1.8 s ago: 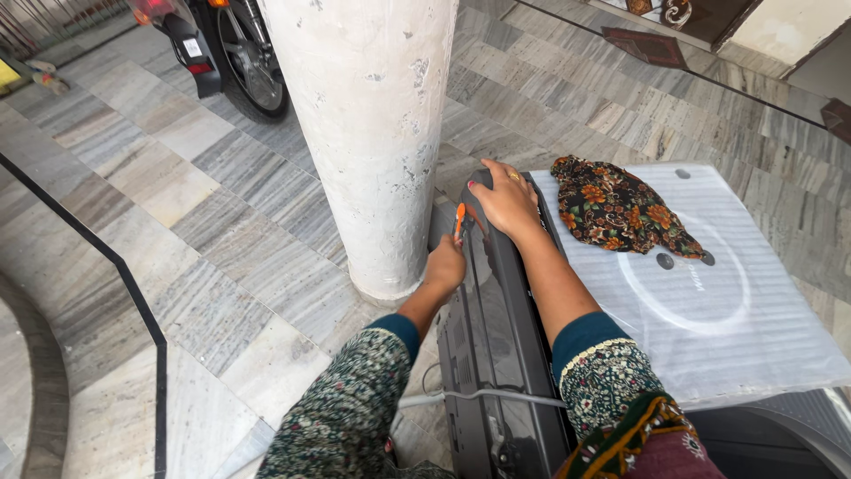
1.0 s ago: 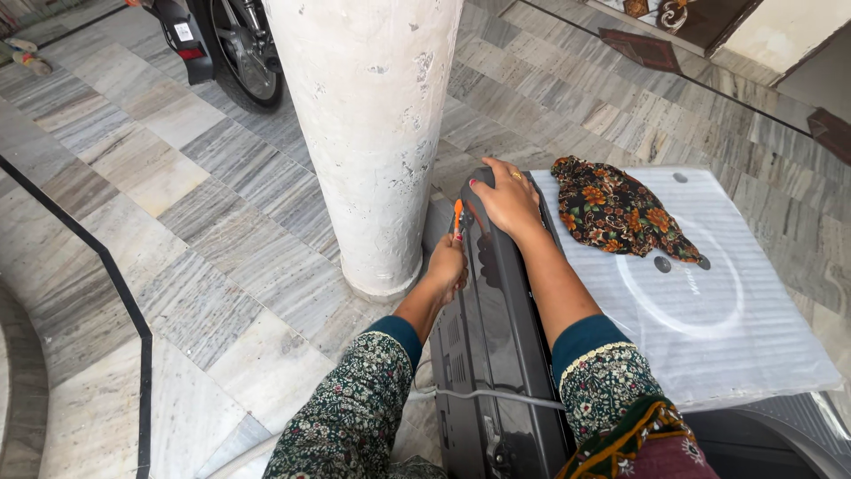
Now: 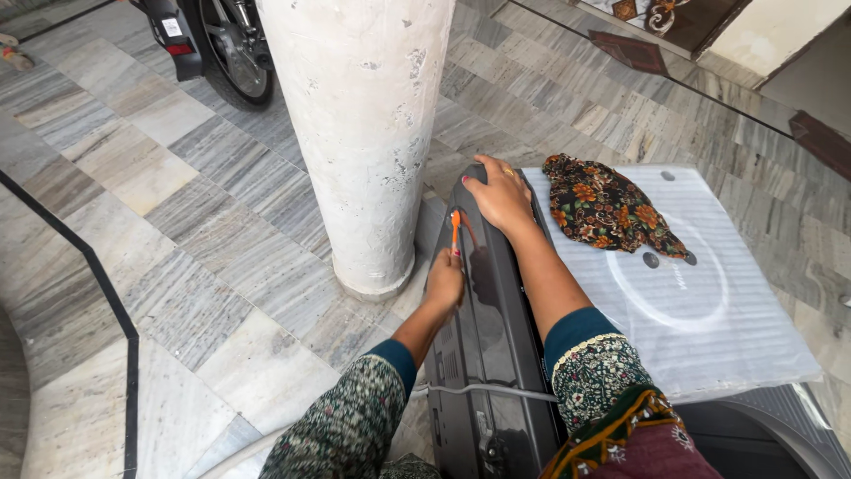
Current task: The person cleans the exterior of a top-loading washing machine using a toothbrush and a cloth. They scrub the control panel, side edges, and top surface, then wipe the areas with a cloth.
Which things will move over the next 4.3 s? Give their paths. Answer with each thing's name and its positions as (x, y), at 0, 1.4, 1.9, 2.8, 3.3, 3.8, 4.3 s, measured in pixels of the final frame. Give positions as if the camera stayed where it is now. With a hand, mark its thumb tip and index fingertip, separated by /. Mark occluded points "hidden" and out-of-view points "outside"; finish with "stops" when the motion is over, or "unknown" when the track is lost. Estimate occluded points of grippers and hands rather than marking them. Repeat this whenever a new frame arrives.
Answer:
orange toothbrush: (455, 245) (452, 225) (425, 265) (450, 223) (447, 225) (452, 210) (465, 303)
left hand: (455, 248)/(461, 263) (454, 234)/(451, 241) (426, 270)/(432, 280) (450, 228)/(449, 244) (448, 222)/(450, 242) (454, 216)/(455, 234) (465, 307)/(463, 315)

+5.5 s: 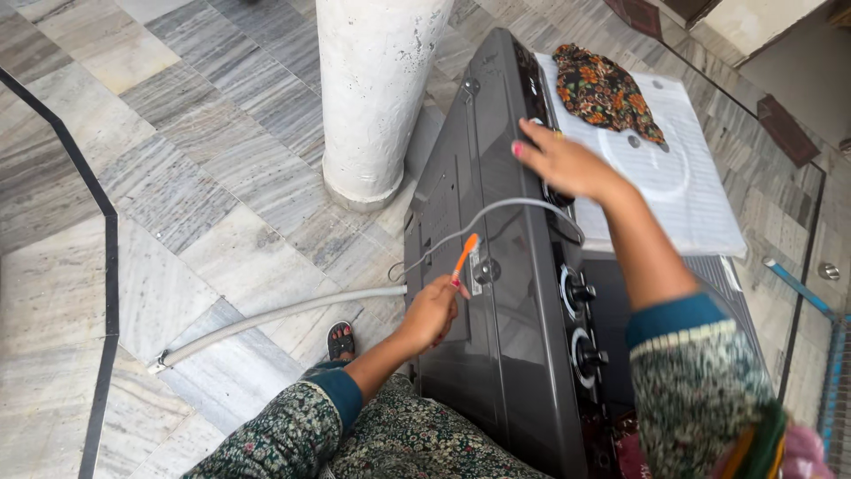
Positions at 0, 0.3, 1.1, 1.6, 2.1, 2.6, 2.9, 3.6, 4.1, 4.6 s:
orange toothbrush: (457, 270) (478, 311) (484, 399) (499, 416) (497, 409) (487, 380) (481, 378) (425, 425) (451, 350) (448, 261)
left hand: (453, 279)/(463, 296) (476, 321)/(477, 332) (486, 410)/(481, 416) (505, 432)/(498, 429) (495, 444)/(489, 427) (490, 408)/(489, 414) (484, 406)/(485, 411) (428, 450)/(424, 441) (448, 365)/(450, 368) (447, 273)/(446, 281)
right hand: (516, 151)/(524, 120) (521, 223)/(532, 182) (544, 224)/(544, 208) (522, 304)/(537, 263) (522, 308)/(530, 272) (520, 305)/(530, 270) (518, 304)/(529, 270) (493, 309)/(518, 259) (497, 315)/(504, 281) (499, 312)/(497, 281)

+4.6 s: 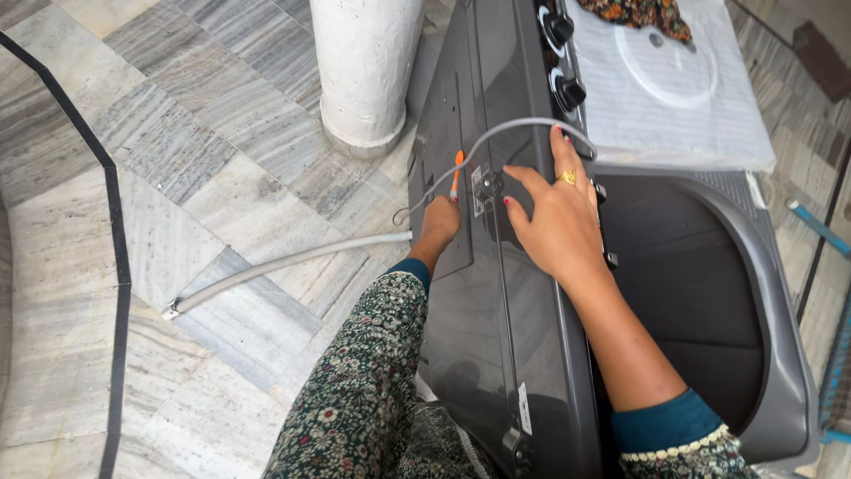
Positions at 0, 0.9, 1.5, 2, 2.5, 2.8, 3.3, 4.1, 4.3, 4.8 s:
orange toothbrush: (455, 188) (484, 271) (490, 301) (522, 320) (663, 383) (623, 383) (652, 430) outside (659, 459) outside
left hand: (454, 199)/(454, 210) (484, 292)/(490, 313) (494, 317)/(493, 327) (537, 383)/(532, 374) (616, 428)/(597, 393) (611, 410)/(575, 358) (600, 425)/(571, 370) (588, 422)/(555, 367) (592, 426)/(562, 370) (568, 396)/(543, 344)
right hand: (510, 205)/(508, 170) (516, 206)/(515, 174) (533, 203)/(534, 171) (542, 373)/(533, 357) (673, 392)/(642, 378) (637, 394)/(621, 400) (656, 438)/(631, 453) outside outside/(663, 439) outside

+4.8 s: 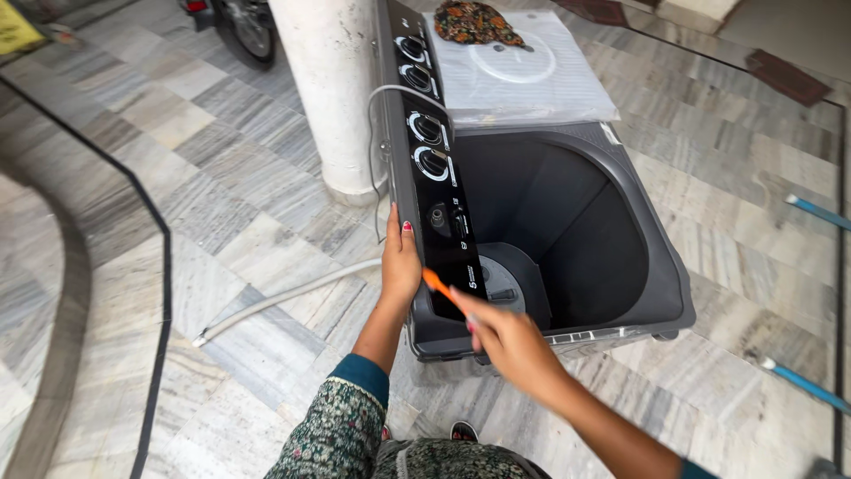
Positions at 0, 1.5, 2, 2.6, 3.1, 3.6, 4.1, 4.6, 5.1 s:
orange toothbrush: (463, 307) (508, 267) (498, 275) (493, 232) (475, 236) (488, 217) (503, 215) (469, 191) (475, 224)
left hand: (405, 225)/(393, 204) (403, 217)/(393, 197) (421, 222)/(393, 210) (434, 227)/(431, 203) (450, 238)/(402, 191) (442, 235)/(429, 199) (439, 230)/(434, 202) stops
right hand: (472, 321)/(456, 283) (505, 286)/(493, 258) (509, 287)/(497, 259) (495, 241)/(481, 220) (481, 243)/(461, 219) (496, 224)/(481, 208) (506, 228)/(495, 221) (471, 208)/(462, 194) (484, 236)/(470, 217)

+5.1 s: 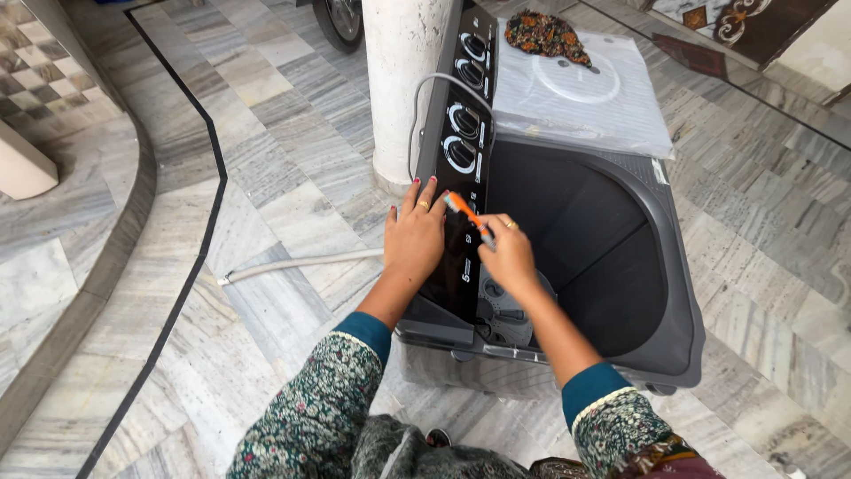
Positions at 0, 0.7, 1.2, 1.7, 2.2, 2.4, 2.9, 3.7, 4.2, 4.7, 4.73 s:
orange toothbrush: (481, 228) (500, 244) (505, 252) (499, 237) (491, 248) (499, 237) (512, 228) (504, 241) (501, 235) (497, 251) (501, 254)
right hand: (488, 242)/(478, 220) (500, 256)/(500, 227) (502, 270)/(508, 232) (501, 252)/(502, 229) (503, 264)/(497, 241) (508, 250)/(501, 230) (522, 231)/(509, 217) (515, 250)/(508, 230) (506, 249)/(502, 227) (511, 270)/(501, 246) (512, 267)/(502, 244)

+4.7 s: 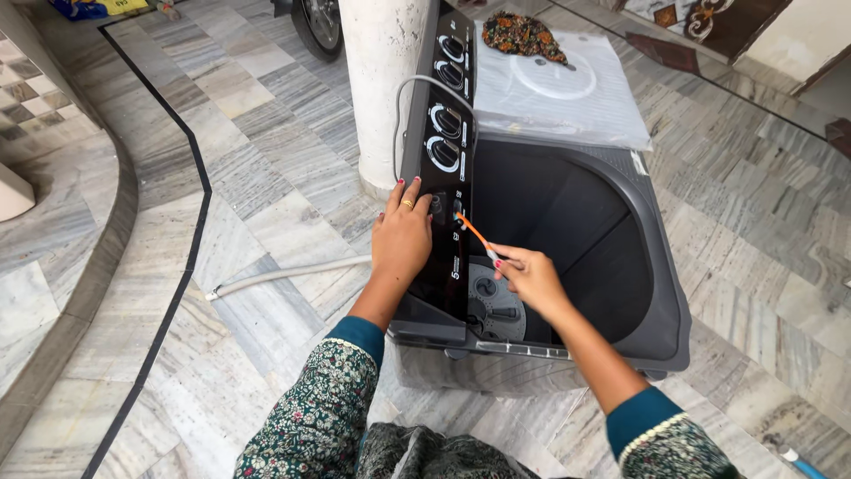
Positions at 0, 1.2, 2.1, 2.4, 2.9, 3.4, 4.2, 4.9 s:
orange toothbrush: (488, 249) (505, 206) (502, 210) (478, 236) (489, 241) (509, 272) (543, 386) (568, 396)
left hand: (428, 219)/(427, 198) (432, 218)/(431, 197) (432, 218)/(431, 199) (430, 218)/(429, 199) (428, 218)/(428, 199) (426, 220)/(426, 201) (437, 241)/(429, 208) (437, 244)/(430, 205)
right hand: (499, 260)/(488, 239) (518, 208)/(498, 202) (513, 214)/(498, 211) (483, 245)/(478, 232) (496, 250)/(488, 231) (519, 282)/(508, 265) (554, 407)/(543, 374) (566, 410)/(562, 401)

